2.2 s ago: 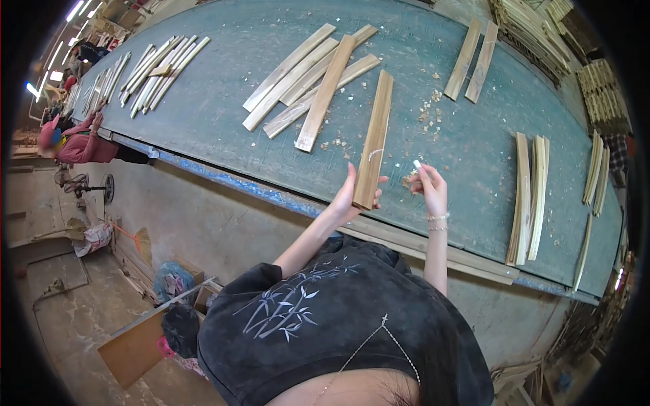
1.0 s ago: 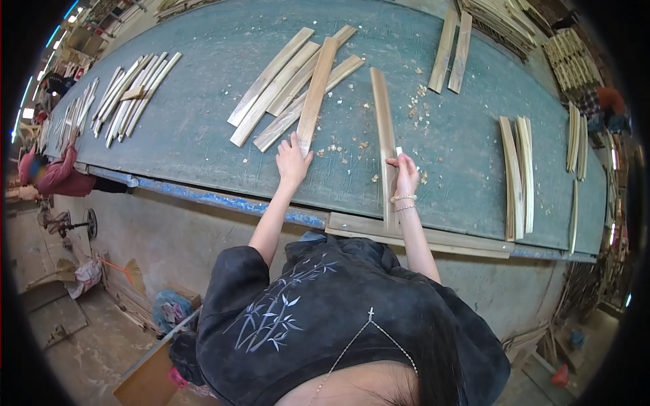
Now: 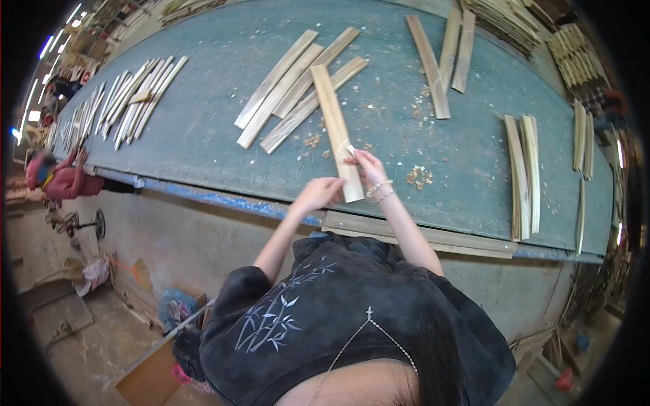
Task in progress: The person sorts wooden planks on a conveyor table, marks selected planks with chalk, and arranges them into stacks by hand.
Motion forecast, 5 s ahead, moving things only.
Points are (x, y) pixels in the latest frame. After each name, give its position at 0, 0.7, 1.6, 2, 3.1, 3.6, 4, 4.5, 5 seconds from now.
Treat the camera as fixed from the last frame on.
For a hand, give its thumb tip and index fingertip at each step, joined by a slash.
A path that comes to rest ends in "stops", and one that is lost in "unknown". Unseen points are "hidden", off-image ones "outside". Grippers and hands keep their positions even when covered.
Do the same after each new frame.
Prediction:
white chalk stick: (351, 149) (419, 116) (458, 197) (528, 266) (550, 230) (537, 191) (544, 181) hidden hidden
tan wooden plank: (336, 132) (431, 64) stops
pale chalk-marked plank: (310, 105) (326, 114) (423, 153) (502, 165) (505, 172) (508, 167) (501, 177) hidden hidden
bundle of wooden planks: (523, 176) (523, 176) (523, 176) (523, 176) (526, 176) (526, 174) (520, 178) (521, 167) (519, 154)
left hand: (343, 181)/(340, 191) (300, 156)/(306, 155) (441, 154)/(447, 150) (531, 182)/(526, 176) (527, 186)/(514, 172) (528, 178)/(512, 161) (527, 175)/(513, 154) (531, 163)/(516, 148) (524, 149)/(512, 133)
right hand: (356, 151)/(352, 153) (421, 119)/(418, 118) (463, 202)/(454, 195) (528, 270)/(525, 265) (548, 219)/(548, 217) (540, 191)/(538, 191) (547, 183)/(541, 181) (524, 174)/(521, 173) (523, 162)/(519, 162)

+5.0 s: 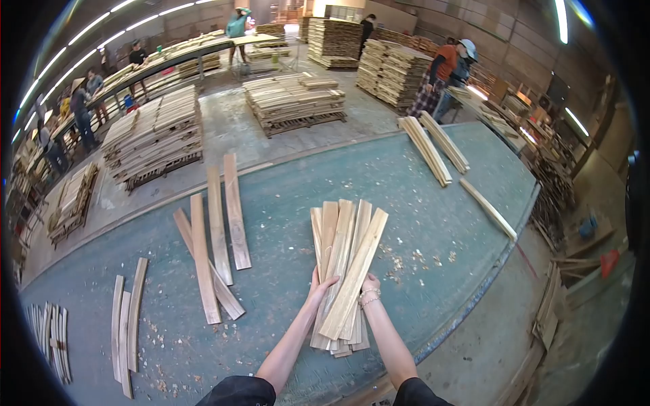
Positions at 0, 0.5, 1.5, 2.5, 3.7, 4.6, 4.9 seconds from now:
white chalk stick: hidden hidden hidden (311, 193) outside (142, 310) (133, 313)
bundle of wooden planks: (345, 276) (289, 213) (289, 208) (285, 214) (282, 209) stops
left hand: (337, 277)/(320, 264) (267, 207)/(266, 201) (291, 249)/(293, 239) (281, 234)/(266, 224) unknown
right hand: (362, 271)/(359, 273) (309, 205)/(307, 208) (325, 223)/(327, 218) (310, 194)/(309, 199) outside (141, 314)/(146, 314) (131, 315)/(137, 314)

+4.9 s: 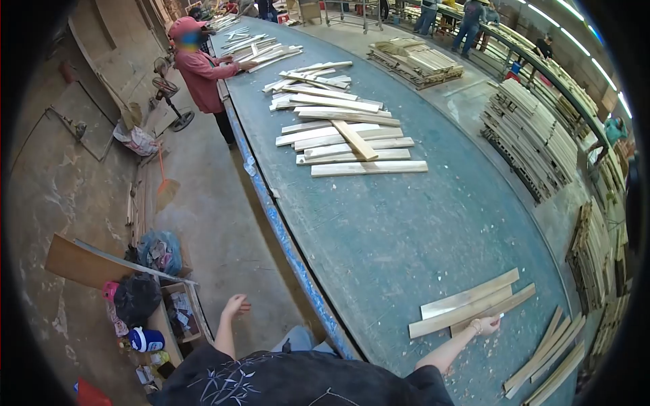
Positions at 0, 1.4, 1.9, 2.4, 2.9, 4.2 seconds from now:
white chalk stick: (501, 316) (318, 199) (308, 186) (303, 205) (385, 137) (281, 181)
knotted tan plank: (370, 167) (370, 167) (335, 189) (337, 233) (443, 168) (442, 161)
light wooden plank: (361, 155) (361, 155) (361, 155) (378, 136) (378, 133) (322, 165)
yellowish wooden plank: (353, 139) (353, 139) (353, 139) (353, 139) (353, 139) (322, 169)
left hand: (244, 296)/(244, 296) (272, 132)/(274, 125) (277, 163)/(280, 161) (331, 151)/(339, 136) (327, 141)/(338, 136) (278, 160)/(281, 177)
right hand: (500, 315)/(498, 317) (317, 184)/(315, 185) (312, 167)/(305, 171) (297, 190)/(294, 195) (370, 131)/(388, 133) (267, 166)/(282, 177)

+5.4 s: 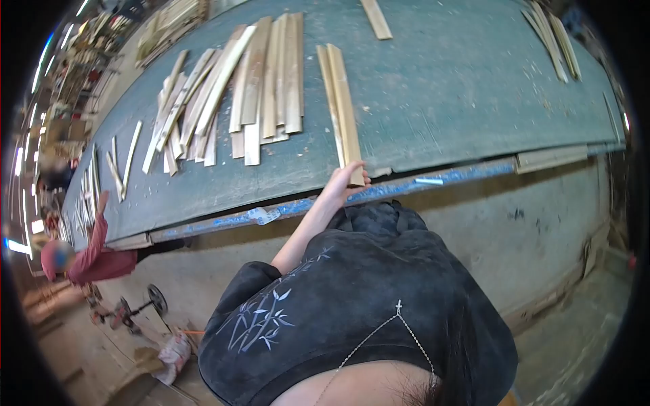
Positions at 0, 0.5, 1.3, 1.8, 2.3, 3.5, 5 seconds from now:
knotted tan plank: (375, 14) (375, 14) (375, 14) outside (383, 22) (395, 122) (396, 114)
light wooden plank: (330, 110) (318, 105) (372, 1) outside (381, 19) (392, 119) hidden
yellowish wooden plank: (345, 114) (329, 106) outside outside (381, 16) (397, 118) (410, 87)
pale plank with chalk squiggle: hidden hidden (275, 76) (277, 72) (279, 64) (209, 177) (209, 177)
grey-brown chalk-marked plank: hidden hidden (254, 70) (254, 70) (254, 70) (251, 81) (313, 123)
left hand: (359, 162)/(364, 165) (335, 162)/(334, 163) (275, 125)/(259, 111) (269, 97)/(280, 106) (290, 101)/(267, 96) (251, 118)/(235, 105) (347, 176)/(312, 157)
right hand: (441, 233)/(439, 230) (429, 213)/(414, 221) (372, 34)/(383, 24) (369, 23)/(387, 9) (382, 46)/(399, 34) (390, 162)/(411, 145) (406, 141)/(430, 118)

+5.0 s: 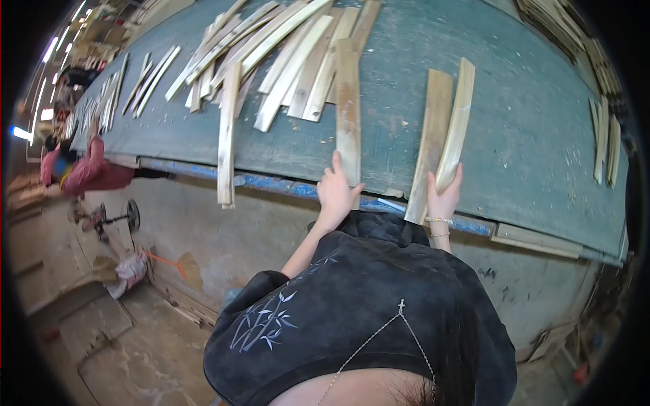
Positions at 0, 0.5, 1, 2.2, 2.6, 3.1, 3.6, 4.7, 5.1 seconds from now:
yellowish wooden plank: (456, 127) (427, 137) stops
pale plank with chalk squiggle: (227, 134) (227, 134) (219, 135) (191, 132) (191, 132) (191, 132) (191, 132) (212, 125) (215, 114)
grey-brown chalk-marked plank: (348, 122) (327, 124) (320, 121) (298, 116) stops
cream chalk-marked plank: (286, 53) (286, 53) (286, 53) (207, 123) (200, 129) (200, 129) hidden (233, 116) (236, 108)
pale plank with chalk line: (331, 63) (331, 63) (331, 63) (327, 59) (326, 54) (344, 48) (337, 74) (289, 75) hidden
whitish wooden plank: (292, 73) (292, 73) (292, 73) (292, 73) (299, 68) (279, 96) (224, 108) (258, 107) (266, 94)
reddish-brown chalk-marked plank: hidden hidden hidden (258, 65) (258, 65) (258, 65) (258, 65) (256, 86) (329, 65)
left hand: (359, 184)/(333, 152) (342, 191)/(322, 162) (226, 156)/(205, 145) (217, 172)/(201, 165) (264, 119)/(252, 103) (243, 117)/(262, 131) (211, 154)/(197, 153) (232, 145)/(209, 125) (229, 140)/(205, 116)
right hand: (429, 176)/(461, 166) (339, 152)/(370, 122) (340, 152)/(356, 117) (299, 121)/(312, 87) (309, 89)/(303, 87) (328, 92)/(328, 91) (328, 131)/(343, 109) (257, 105)/(250, 110) (326, 116)/(348, 104)

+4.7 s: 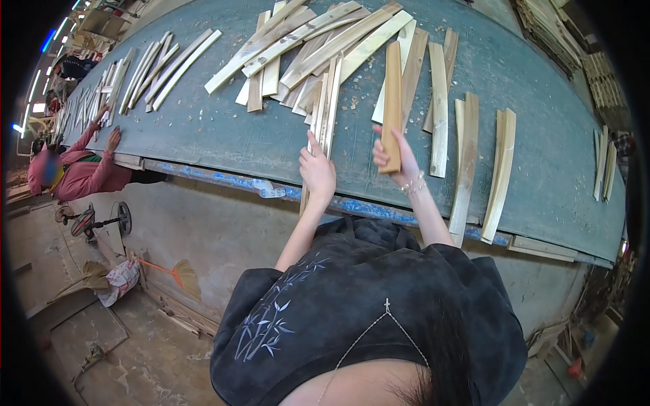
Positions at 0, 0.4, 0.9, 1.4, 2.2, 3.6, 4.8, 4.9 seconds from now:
knotted tan plank: (496, 175) (496, 175) (496, 175) (499, 169) hidden (500, 62) stops
yellowish wooden plank: (503, 177) (503, 177) (503, 177) (507, 173) hidden (502, 64) stops
pale plank with chalk squiggle: (316, 137) (328, 125) (338, 123) (335, 120) (318, 145) stops
cream chalk-marked plank: (324, 127) (336, 119) (344, 119) (341, 117) (331, 129) stops
whitish wooden plank: (332, 117) (349, 105) (351, 110) (349, 109) (342, 115) stops
reddish-brown chalk-marked plank: (392, 107) (442, 99) (486, 120) (511, 164) hidden (505, 60) stops
cream wooden plank: (396, 66) (396, 66) (396, 66) (396, 66) (396, 66) (393, 76) (403, 121) (402, 118)
brown wooden plank: (412, 76) (412, 76) (412, 76) (412, 76) (412, 76) (418, 78) (433, 124) (420, 126)
left hand: (328, 163)/(306, 134) (340, 159)/(316, 125) (351, 147)/(334, 114) (351, 147)/(333, 114) (396, 116)/(375, 98) (386, 102)/(370, 96) (406, 153)/(396, 149) (412, 159)/(397, 152)
right hand: (397, 130)/(376, 130) (431, 146)/(455, 140) (471, 178)/(486, 168) (488, 212)/(514, 204) (458, 58)/(438, 64) (397, 120)/(423, 107) (417, 168)/(411, 170) (402, 179)/(402, 179)

